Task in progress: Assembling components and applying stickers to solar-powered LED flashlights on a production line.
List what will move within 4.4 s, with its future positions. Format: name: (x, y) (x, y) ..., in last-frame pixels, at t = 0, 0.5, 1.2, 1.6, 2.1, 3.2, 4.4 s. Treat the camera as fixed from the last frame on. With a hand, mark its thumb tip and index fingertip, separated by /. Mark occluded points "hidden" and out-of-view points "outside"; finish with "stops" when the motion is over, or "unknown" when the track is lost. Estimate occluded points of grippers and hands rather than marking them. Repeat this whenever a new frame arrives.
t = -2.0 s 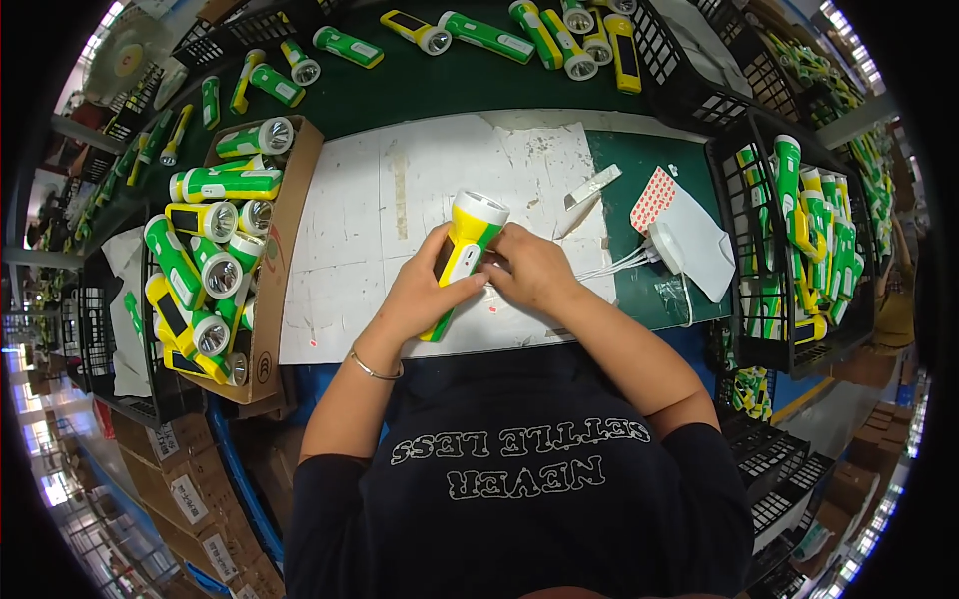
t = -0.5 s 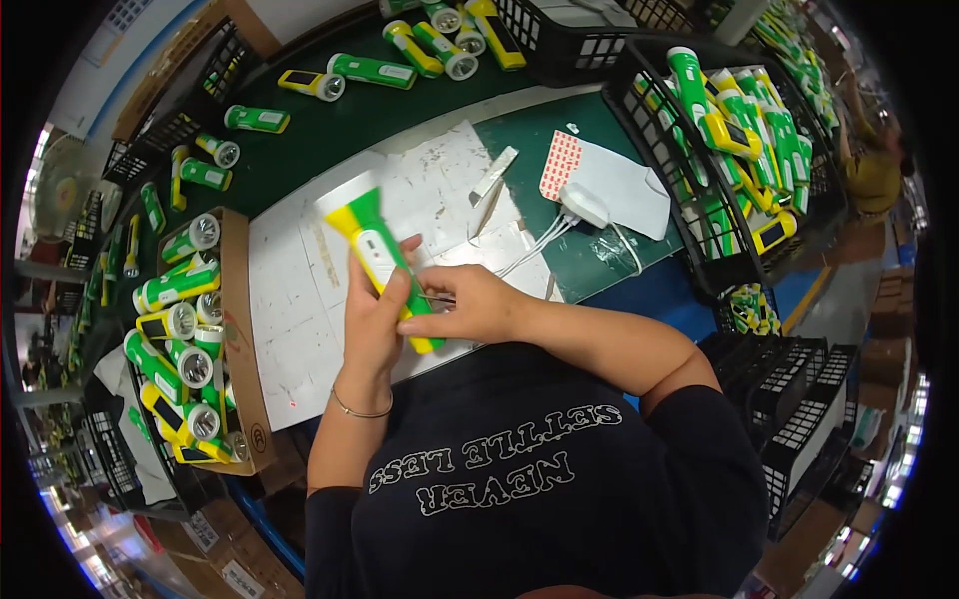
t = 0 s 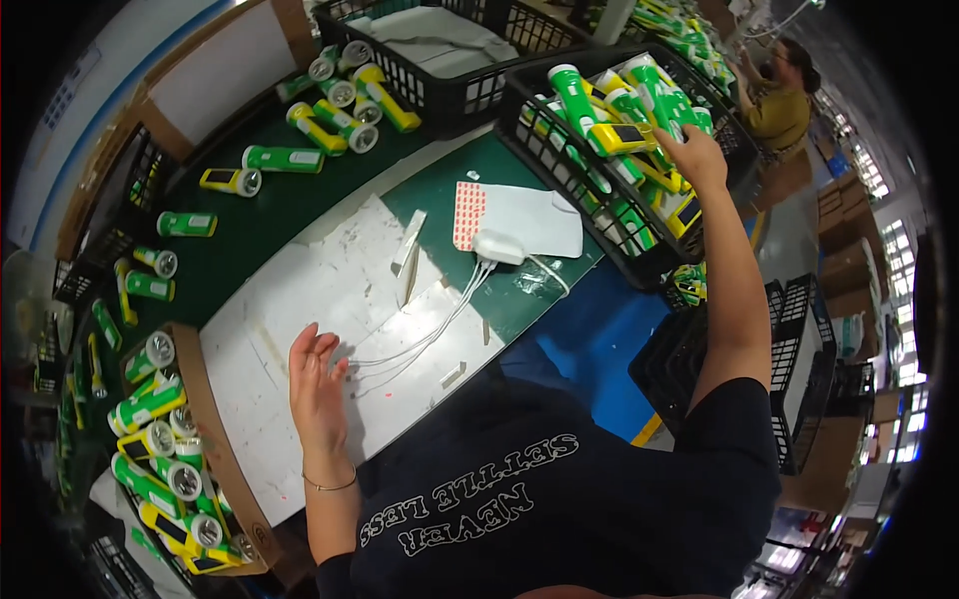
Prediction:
green and yellow flashlight: (387, 99) (383, 93) (332, 304) (345, 338) (357, 334) (360, 348) (343, 362)
white multi-head charging cable: (427, 341) (427, 341) (427, 341) (427, 341) (470, 278) (403, 354) (458, 299)
left hand: (308, 361)/(311, 325) (312, 348)/(311, 327) (299, 285)/(326, 266) (305, 313)/(335, 301) (321, 312)/(347, 303) (364, 358)/(347, 336) (358, 365)/(324, 342)
right hand: (653, 134)/(677, 138) (408, 133)/(413, 106) (369, 332)/(347, 293) (398, 349)/(382, 318) (398, 343)/(407, 339) (382, 337)/(379, 301) (367, 351)/(373, 345)

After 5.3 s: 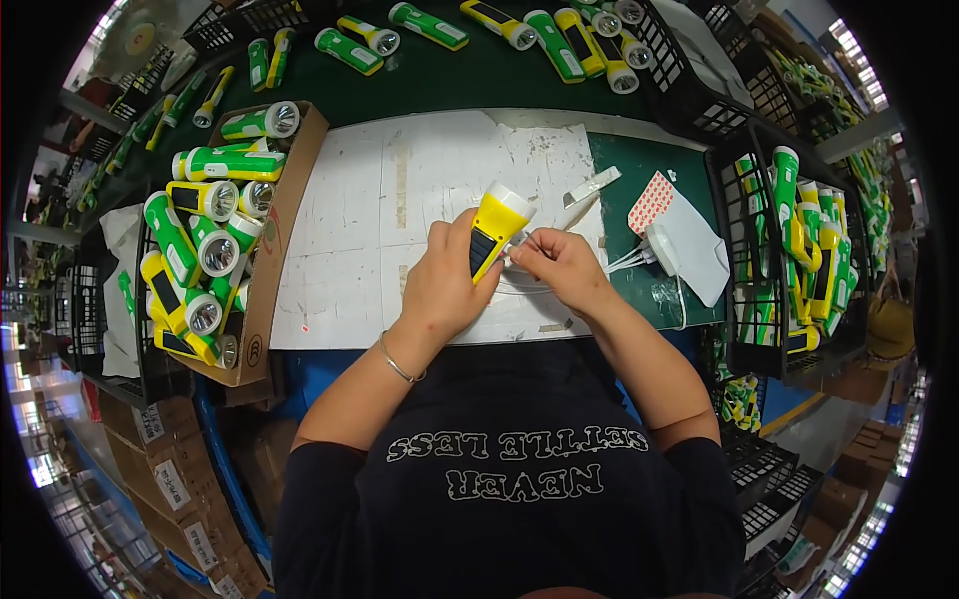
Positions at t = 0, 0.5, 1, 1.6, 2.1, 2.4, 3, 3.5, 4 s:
green and yellow flashlight: (489, 243) (495, 223) (831, 218) (829, 221) hidden hidden hidden hidden hidden
green and yellow flashlight: (611, 58) (611, 58) (611, 58) (611, 58) (611, 58) (635, 79) (523, 204) (493, 236) (499, 233)
white multi-head charging cable: (617, 265) (606, 274) (572, 275) (572, 275) (572, 275) (572, 275) (572, 275) (639, 260) (627, 257)
left hand: (495, 268)/(472, 212) (498, 222)/(489, 178) (479, 208)/(468, 165) (449, 190)/(457, 174) (472, 176)/(480, 167) (453, 193)/(461, 179) (534, 195)/(536, 182) (485, 190)/(512, 215) (492, 192)/(509, 202)
right hand: (511, 255)/(518, 266) (497, 293)/(497, 271) (818, 253)/(827, 268) (805, 223)/(826, 240) (746, 87)/(755, 81) (627, 99)/(637, 79) (570, 132)/(574, 147) (552, 242)/(559, 247) (519, 272)/(528, 267)

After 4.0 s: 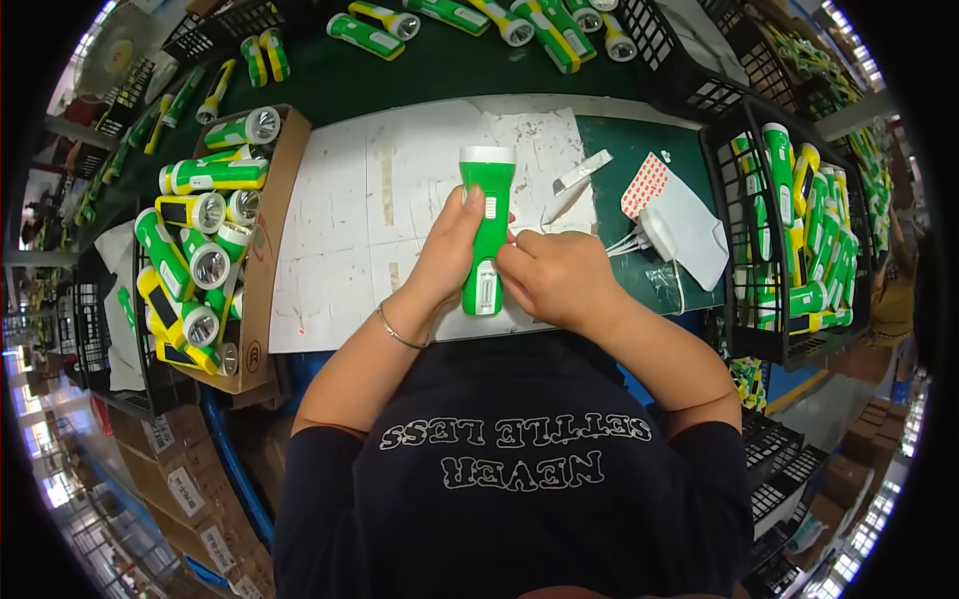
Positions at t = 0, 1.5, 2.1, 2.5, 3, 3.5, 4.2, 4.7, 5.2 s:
green and yellow flashlight: (485, 228) (481, 259) (514, 89) hidden hidden (154, 441) hidden hidden hidden
green and yellow flashlight: (548, 34) (548, 34) (548, 34) hidden hidden hidden hidden hidden (490, 15)
white multi-head charging cable: (617, 246) hidden (526, 270) stops
left hand: (475, 187)/(494, 195) (449, 296)/(449, 258) (411, 145)/(379, 45) unknown
right hand: (507, 266)/(516, 261) (523, 289)/(509, 208) (600, 197)/(649, 21) unknown

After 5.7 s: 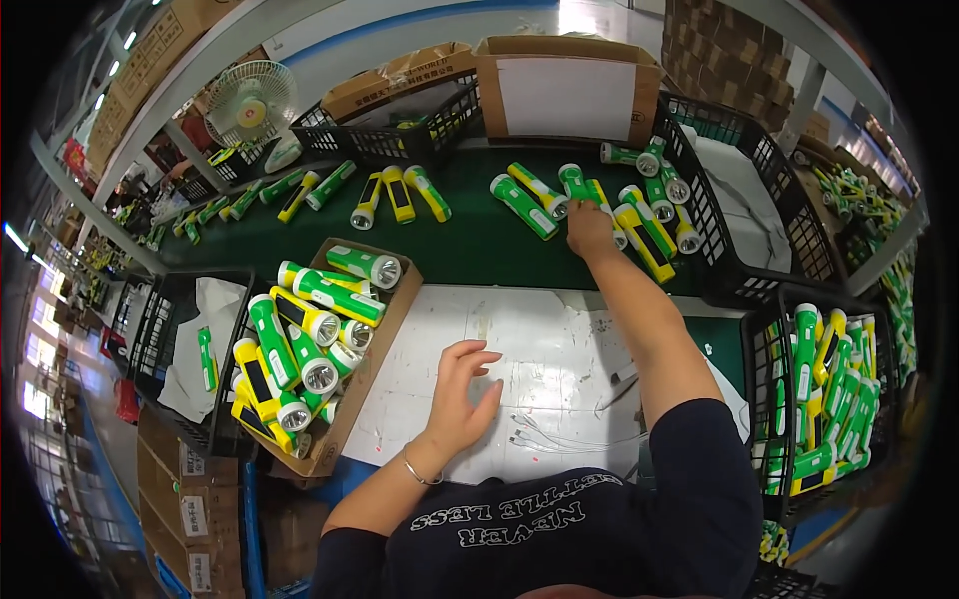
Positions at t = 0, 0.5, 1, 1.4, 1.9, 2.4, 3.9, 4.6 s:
green and yellow flashlight: (578, 192) (575, 247) (556, 398) (609, 366) (585, 366) (570, 385) (552, 434) (574, 427)
left hand: (496, 389)/(495, 359) (511, 377)/(510, 351) (550, 355)/(582, 348) (600, 345)/(630, 362) (580, 333)/(596, 349) (572, 359)/(579, 363) (518, 456)/(518, 427) (459, 516)/(467, 517)
right hand: (578, 232)/(580, 211) (568, 271)/(584, 241) (585, 425)/(574, 410) (632, 424)/(620, 422) (639, 438)/(626, 431) (598, 427)/(605, 420) (595, 448)/(600, 382) (599, 451)/(603, 390)

